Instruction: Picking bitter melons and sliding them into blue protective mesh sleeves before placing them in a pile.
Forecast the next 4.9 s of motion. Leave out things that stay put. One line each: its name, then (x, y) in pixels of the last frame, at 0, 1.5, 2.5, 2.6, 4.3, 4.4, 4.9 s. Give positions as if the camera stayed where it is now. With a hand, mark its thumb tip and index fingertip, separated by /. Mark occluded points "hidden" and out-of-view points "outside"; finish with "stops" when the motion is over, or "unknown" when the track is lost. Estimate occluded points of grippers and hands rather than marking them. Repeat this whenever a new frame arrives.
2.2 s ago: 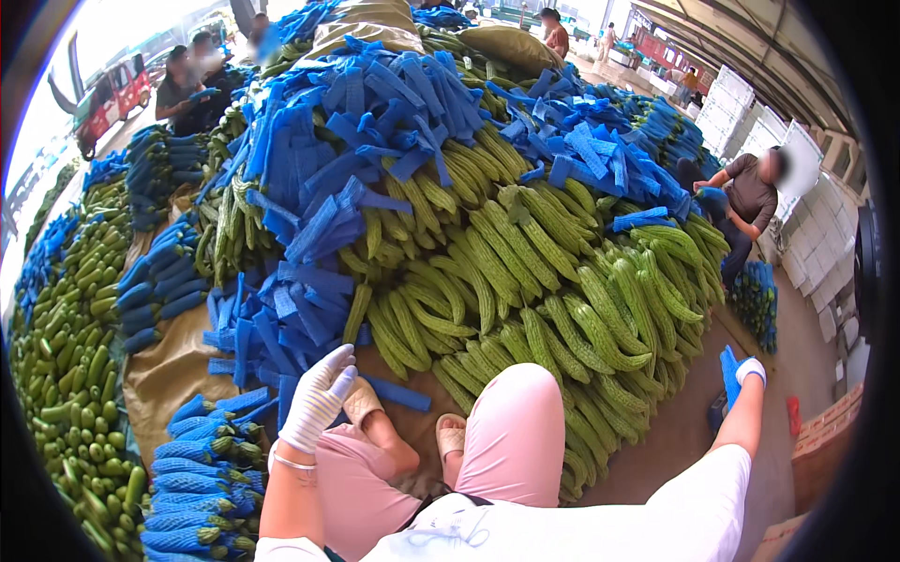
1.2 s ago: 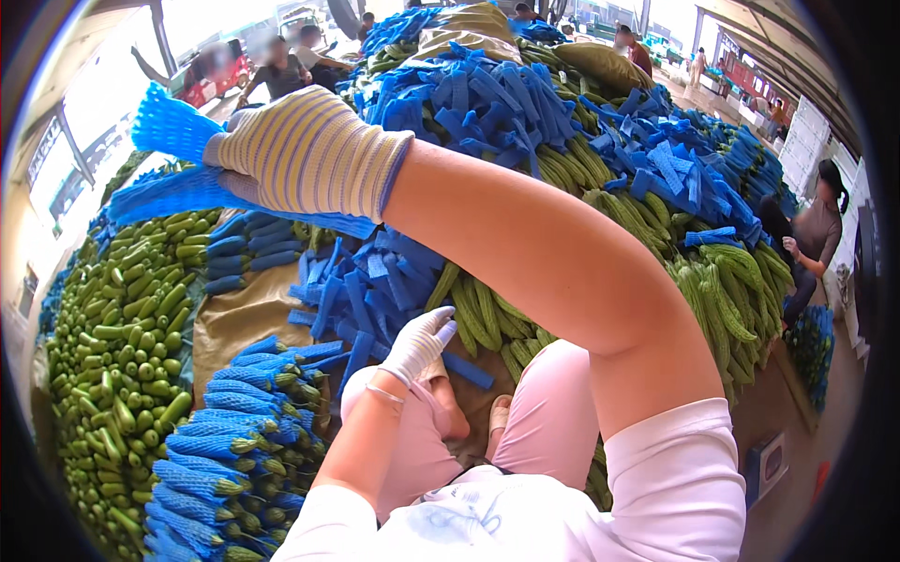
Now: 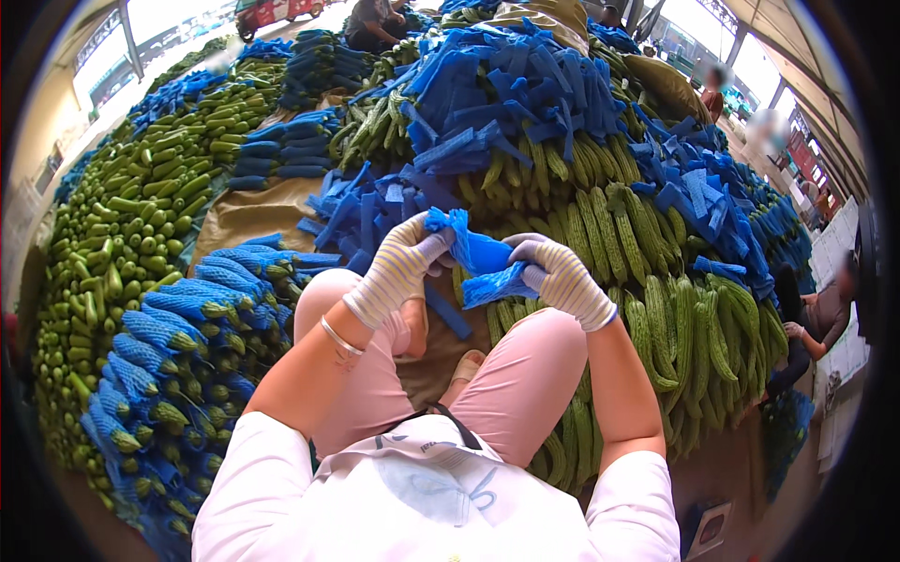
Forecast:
blue foam mesh sleeve: (471, 244) (394, 216) (445, 188) (445, 182) (424, 208) (420, 208) (390, 240)
flat blue foam mesh sleeve: (499, 285) (490, 298) (512, 325) (514, 322) hidden hidden hidden
left hand: (448, 228)/(453, 228) (348, 240)/(362, 224) (421, 183)/(422, 180) (424, 184)/(423, 180) (419, 229)/(422, 221) (423, 225)/(426, 218) (447, 220)/(450, 210)
right hand: (530, 272)/(516, 264) (507, 326)/(513, 330) (532, 326)/(537, 320) (525, 312)/(530, 304) (399, 219)/(394, 218) (396, 219)/(391, 220) (462, 219)/(457, 215)

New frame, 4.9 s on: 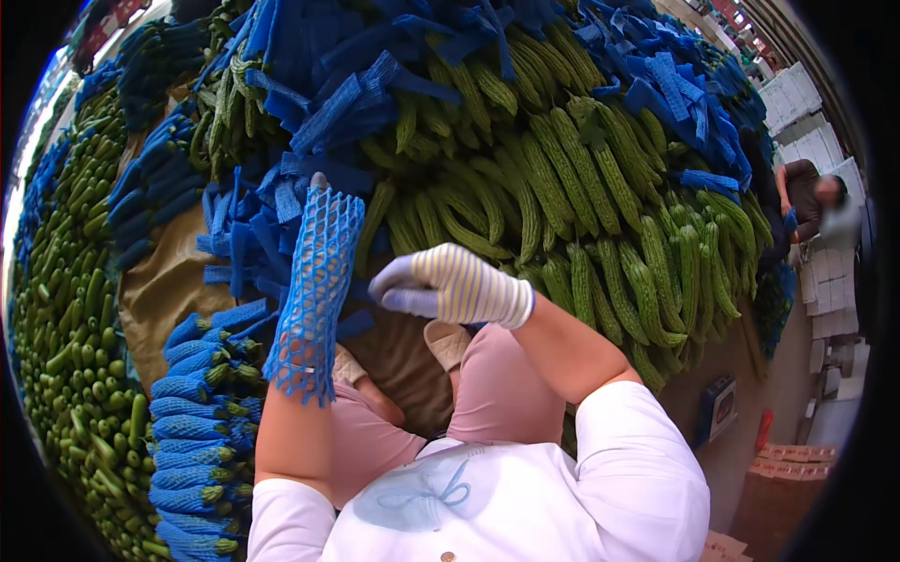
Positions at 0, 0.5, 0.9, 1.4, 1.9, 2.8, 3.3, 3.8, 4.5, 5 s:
blue foam mesh sleeve: (315, 295) (350, 296) (405, 312) (355, 313) (388, 213) (218, 257) (122, 421) hidden hidden hidden
green bitter melon: hidden (615, 176) (515, 142) (389, 206) (391, 212) (243, 242) (118, 425) hidden hidden hidden
blue foam mesh sleeve: hidden hidden hidden hidden hidden hidden hidden hidden (354, 101) (406, 274)
left hand: (375, 233)/(372, 208) (407, 240)/(375, 187) (481, 283)/(466, 204) (396, 241)/(398, 224) (360, 272)/(352, 225) (190, 246)/(212, 238) (108, 420)/(118, 422) (69, 418)/(72, 420) (313, 263)/(299, 232) (354, 239)/(364, 248)
right hand: (408, 282)/(397, 270) (594, 205)/(614, 192) (512, 180)/(494, 166) (399, 239)/(389, 228) (436, 160)/(436, 161) (378, 242)/(368, 198) (472, 251)/(461, 225) (436, 272)/(425, 246) (369, 105)/(386, 87) (377, 259)/(380, 243)

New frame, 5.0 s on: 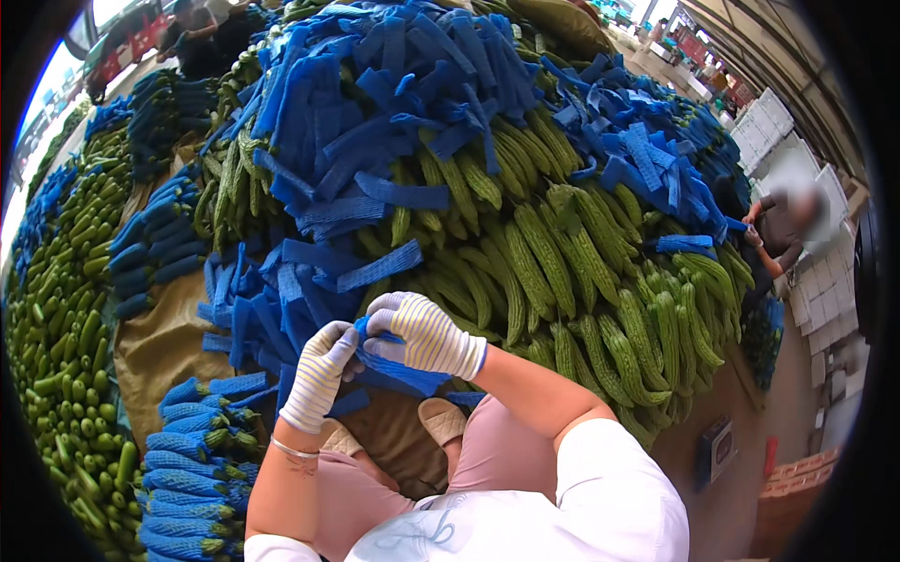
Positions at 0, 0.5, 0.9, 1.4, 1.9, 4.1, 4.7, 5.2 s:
blue foam mesh sleeve: (398, 360) (395, 322) (390, 333) (383, 321) (367, 343) (377, 326) (397, 331) (371, 324)
green bitter melon: hidden hidden hidden hidden hidden (366, 339) (371, 324) (338, 336)
left hand: (353, 330)/(362, 338) (371, 355)/(369, 351) (362, 352)/(361, 344) (343, 343)/(348, 325) (370, 351)/(382, 324) (354, 367)/(358, 332) (321, 347)/(327, 340) (318, 323)/(311, 315)
right hand: (375, 349)/(377, 335) (371, 347)/(358, 326) (383, 338)/(380, 331) (362, 372)/(361, 365) (359, 419)/(352, 414) (404, 269)/(404, 272) (390, 340)/(377, 332) (357, 338)/(347, 320)

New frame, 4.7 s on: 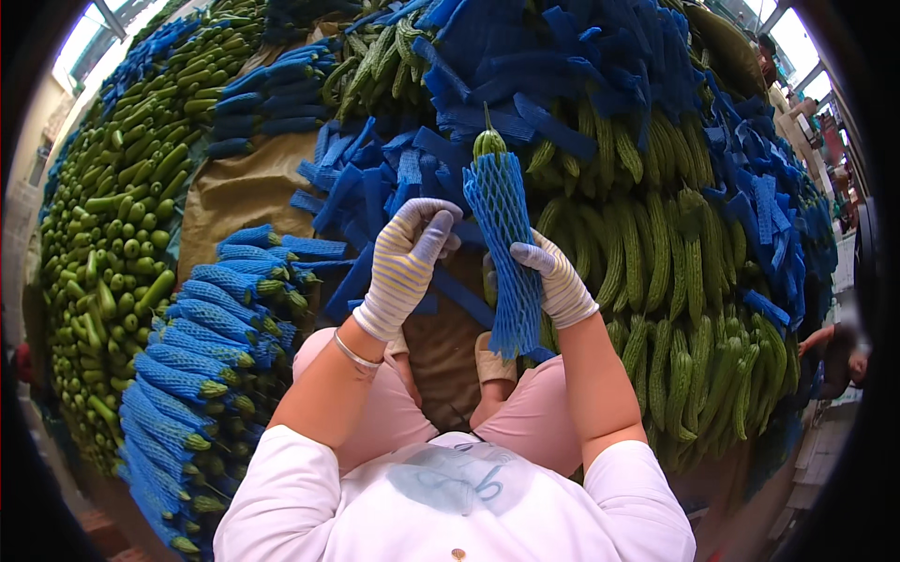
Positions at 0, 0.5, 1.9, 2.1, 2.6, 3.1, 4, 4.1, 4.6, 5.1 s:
blue foam mesh sleeve: (506, 250) (464, 245) (226, 308) (221, 303) (227, 297) (223, 300) hidden hidden hidden hidden
green bitter melon: (502, 225) (461, 225) (232, 311) (227, 306) (234, 300) (229, 303) hidden hidden hidden hidden
blue foam mesh sleeve: hidden hidden (446, 237) (446, 237) (446, 237) (446, 237) (437, 287) (433, 260) (497, 238) (542, 262)
left hand: (452, 222)/(458, 219) (449, 205)/(435, 199) (231, 300)/(219, 288) (226, 309)/(225, 287) (218, 303)/(225, 280) (202, 295)/(211, 267) (398, 294)/(400, 263) (398, 257)/(393, 220) (469, 251)/(478, 220) (514, 257)/(523, 233)
right hand: (518, 245)/(501, 236) (486, 231)/(474, 215) (467, 258)/(467, 232) (467, 267)/(466, 240) (469, 279)/(466, 251) (462, 280)/(460, 250) (450, 309)/(458, 298) (444, 279)/(446, 276) (479, 287)/(517, 224) (516, 261)/(500, 243)

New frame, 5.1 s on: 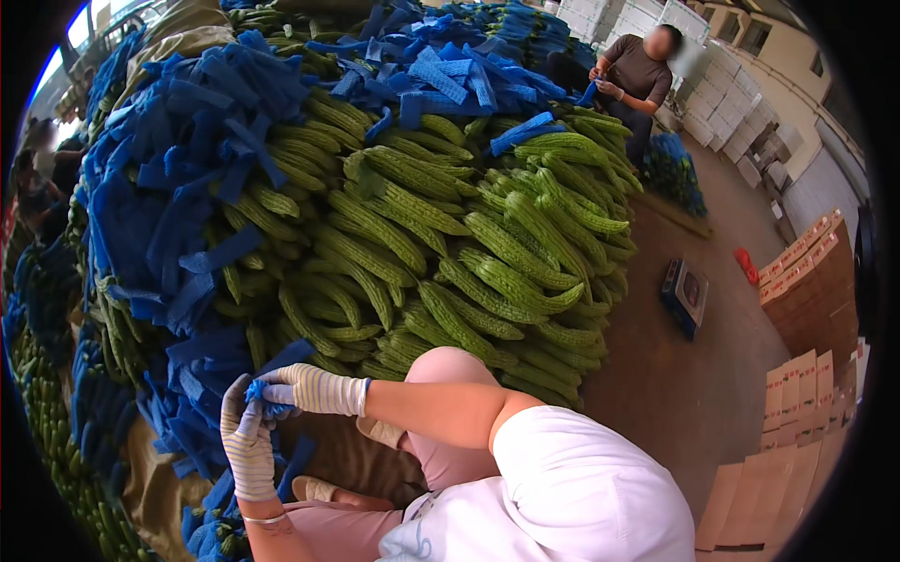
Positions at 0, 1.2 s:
blue foam mesh sleeve: (280, 377) (262, 353)
right hand: (261, 402)/(249, 396) (273, 412)/(271, 401)

